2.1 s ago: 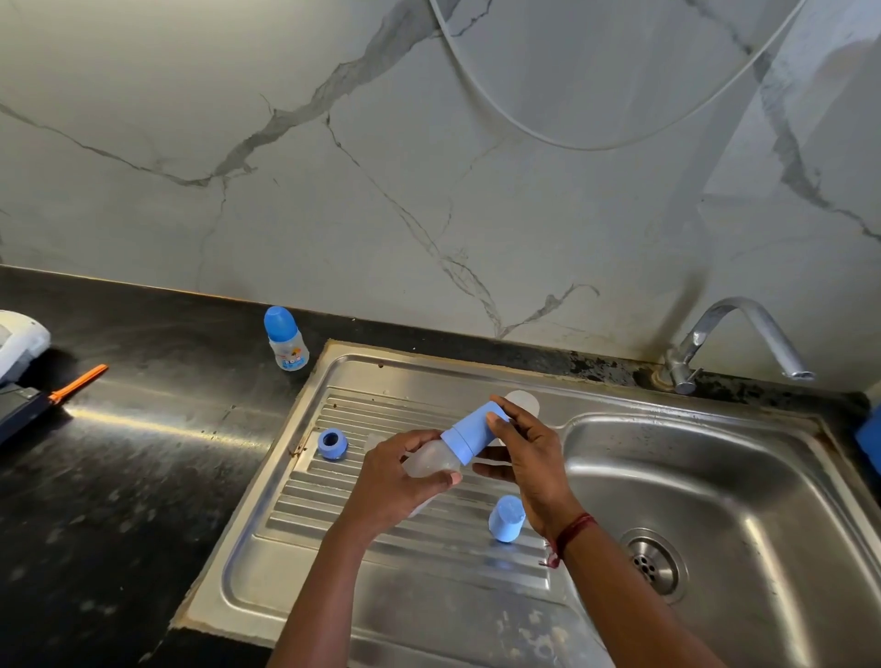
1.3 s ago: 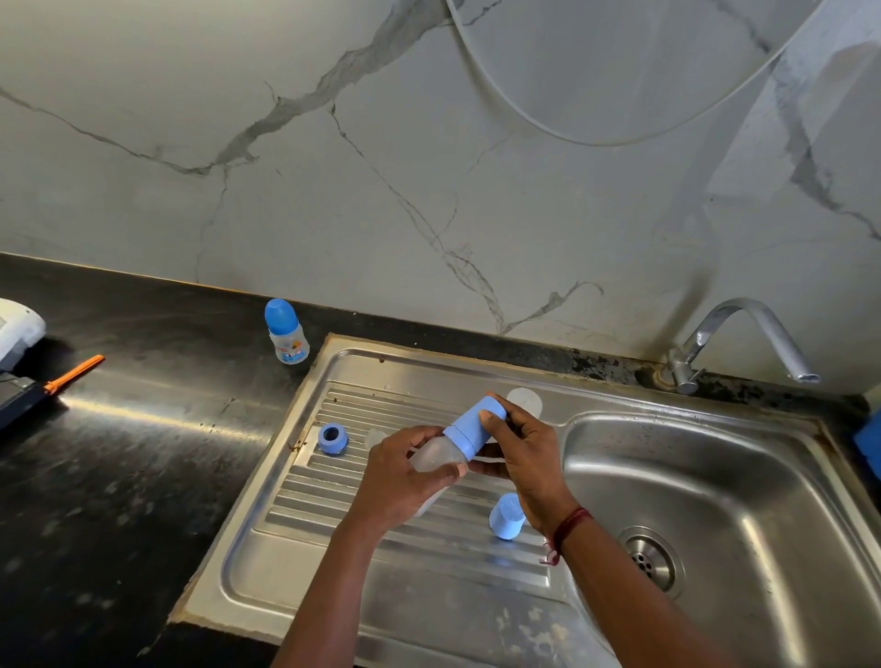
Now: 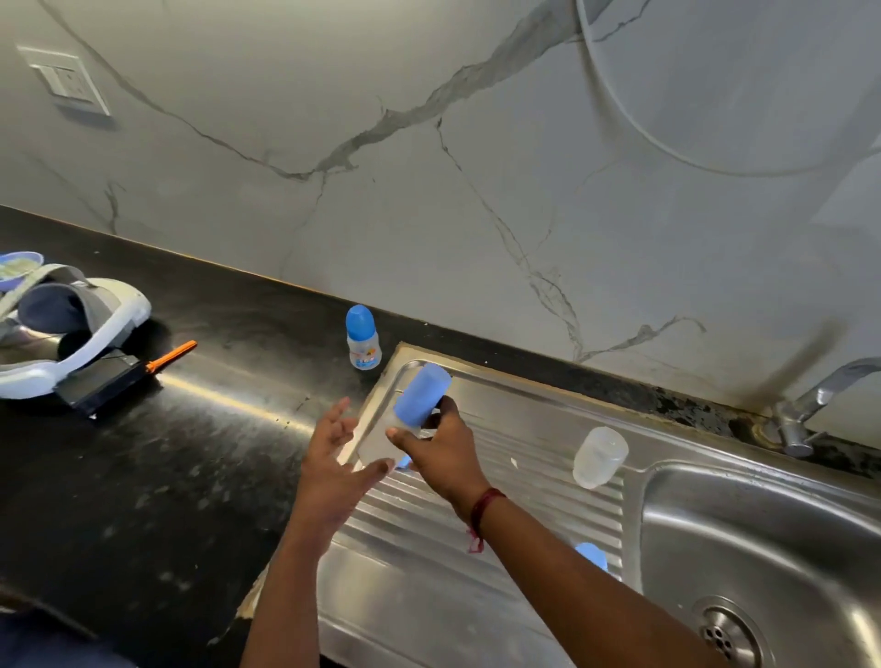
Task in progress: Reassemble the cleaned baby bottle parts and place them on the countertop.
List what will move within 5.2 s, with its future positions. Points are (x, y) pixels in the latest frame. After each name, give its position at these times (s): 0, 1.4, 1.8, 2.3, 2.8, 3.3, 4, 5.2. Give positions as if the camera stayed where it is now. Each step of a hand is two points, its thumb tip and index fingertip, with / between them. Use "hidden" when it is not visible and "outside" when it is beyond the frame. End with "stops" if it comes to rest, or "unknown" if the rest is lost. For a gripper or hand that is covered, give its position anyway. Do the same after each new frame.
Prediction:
assembled frosted baby bottle with light blue cap: (407, 413) (324, 378) stops
blue screw collar ring: (403, 463) (403, 463) (403, 463) (403, 463) (403, 463) (401, 448) (467, 477) (506, 488)
clear silicone nipple: (445, 461) (445, 461) (445, 461) (445, 461) (445, 461) (444, 459) (514, 479) (515, 491)
left hand: (392, 464)/(356, 403) (322, 413)/(300, 392) (441, 477)/(440, 454) (513, 524)/(517, 505) (420, 482)/(418, 477) (414, 453)/(392, 432) (465, 484)/(466, 466) (503, 488)/(510, 476)
right hand: (386, 428)/(416, 398) (338, 415)/(357, 374) (455, 478)/(463, 454) (562, 506)/(563, 499) (478, 488)/(477, 463) (447, 457)/(445, 444) (508, 488)/(510, 470) (520, 482)/(514, 478)

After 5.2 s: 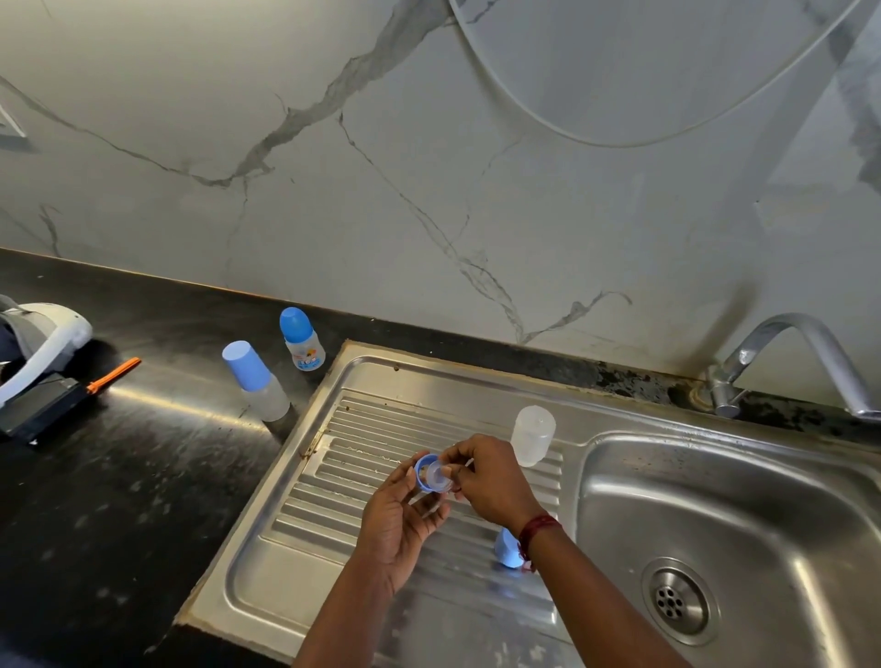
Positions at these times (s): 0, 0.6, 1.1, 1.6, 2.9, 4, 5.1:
blue screw collar ring: (431, 472) (429, 476) (433, 480) (429, 478) (441, 469) (443, 467) (445, 446)
clear silicone nipple: (438, 475) (433, 477) (434, 480) (431, 480) (440, 470) (442, 451) hidden
left hand: (425, 473)/(434, 461) (438, 478)/(441, 467) (444, 489)/(442, 464) (436, 482)/(426, 459) (430, 461)/(443, 458) (448, 475)/(435, 463) (449, 450)/(442, 434)
right hand: (443, 465)/(439, 462) (439, 465)/(435, 452) (448, 485)/(432, 462) (441, 481)/(427, 468) (454, 465)/(440, 459) (449, 470)/(450, 452) (524, 443)/(518, 395)

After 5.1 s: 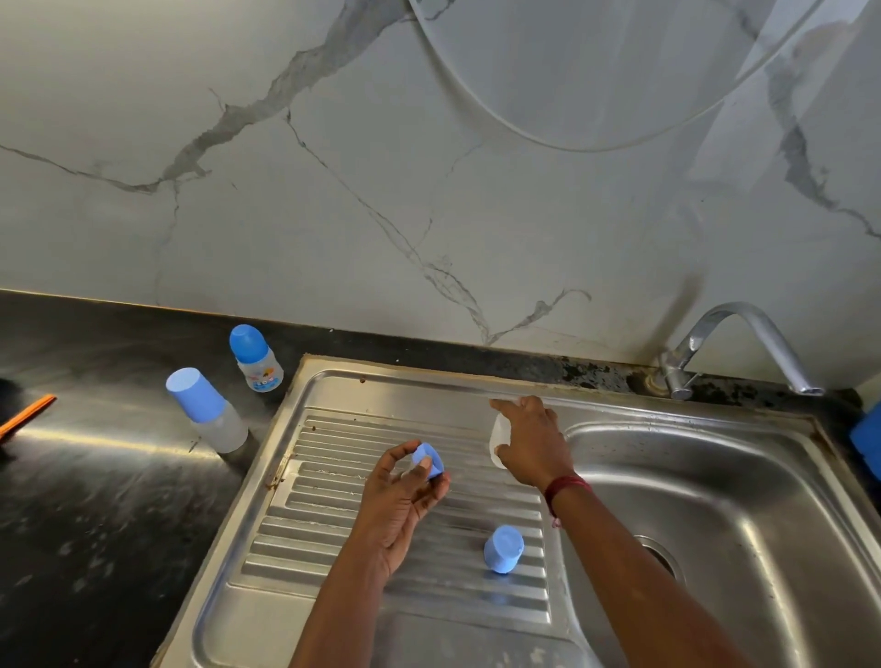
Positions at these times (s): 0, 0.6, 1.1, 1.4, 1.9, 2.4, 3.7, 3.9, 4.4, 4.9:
frosted baby bottle body: (501, 438) (507, 460) (485, 474) (489, 470) (489, 479) (478, 476) (477, 471) (477, 472) (476, 479) (474, 482)
blue screw collar ring: (428, 460) (433, 474) (434, 479) (439, 476) (437, 480) (427, 478) stops
left hand: (435, 464)/(424, 448) (425, 463)/(432, 466) (436, 468)/(443, 466) (442, 477)/(444, 463) (446, 510)/(436, 470) (433, 489)/(426, 457) (432, 496)/(426, 457) (435, 499)/(429, 459) (435, 504)/(426, 460) (433, 507)/(424, 466)
right hand: (505, 447)/(495, 399) (524, 486)/(533, 433) (498, 499)/(506, 445) (506, 466)/(512, 445) (518, 429)/(514, 477) (499, 446)/(498, 447) (513, 461)/(512, 431) (500, 486)/(501, 440) (540, 435)/(508, 463) (496, 480)/(501, 456)

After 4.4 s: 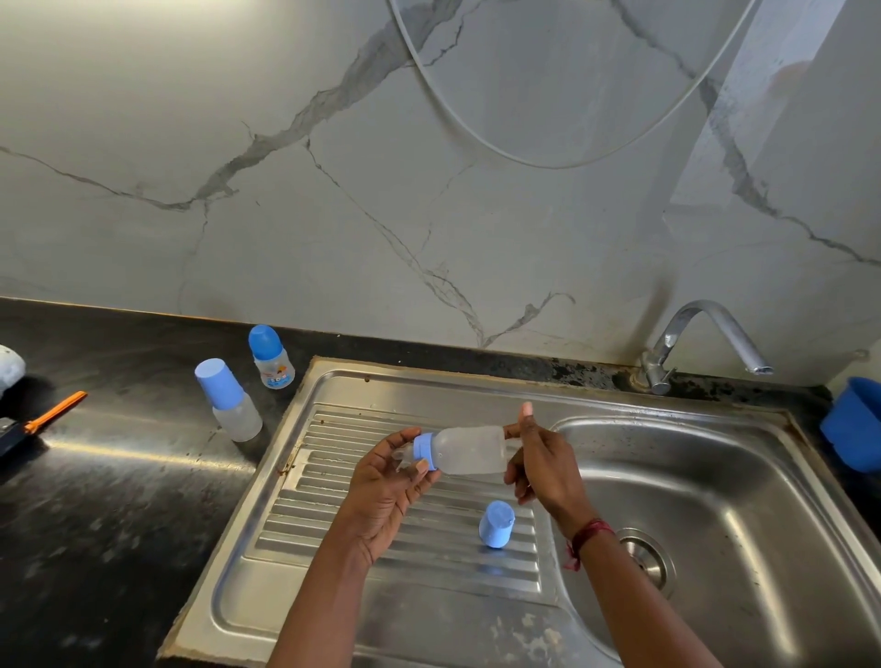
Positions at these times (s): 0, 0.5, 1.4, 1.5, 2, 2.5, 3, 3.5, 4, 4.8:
frosted baby bottle body: (469, 450) (467, 454) (438, 460) (433, 467) (416, 498) (429, 520) (455, 538) (492, 507) (493, 497) (380, 529)
blue screw collar ring: (424, 450) (422, 454) (420, 417) (420, 421) (415, 449) (459, 490) (491, 516) (523, 488) (522, 474) (410, 492)
clear silicone nipple: (405, 453) (402, 456) (412, 401) (415, 404) (416, 430) (473, 474) hidden hidden hidden hidden
light blue bottle cap: (497, 523) (497, 523) (497, 523) (497, 523) (496, 522) (515, 471) (509, 497) (539, 471) (539, 456) (429, 467)
left hand: (432, 470)/(425, 436) (431, 475)/(423, 442) (418, 430)/(437, 435) (422, 431)/(437, 441) (434, 472)/(414, 473) (459, 534)/(432, 498) (487, 552)/(456, 510) (521, 520)/(496, 490) (526, 502)/(489, 472) (349, 510)/(345, 496)
right hand: (524, 407)/(497, 436) (487, 449)/(491, 430) (461, 478)/(470, 470) (478, 473)/(484, 471) (497, 534)/(480, 498) (533, 459)/(528, 460) (521, 475)/(514, 473) (556, 454)/(539, 452) (547, 441)/(539, 431) (396, 518)/(409, 485)

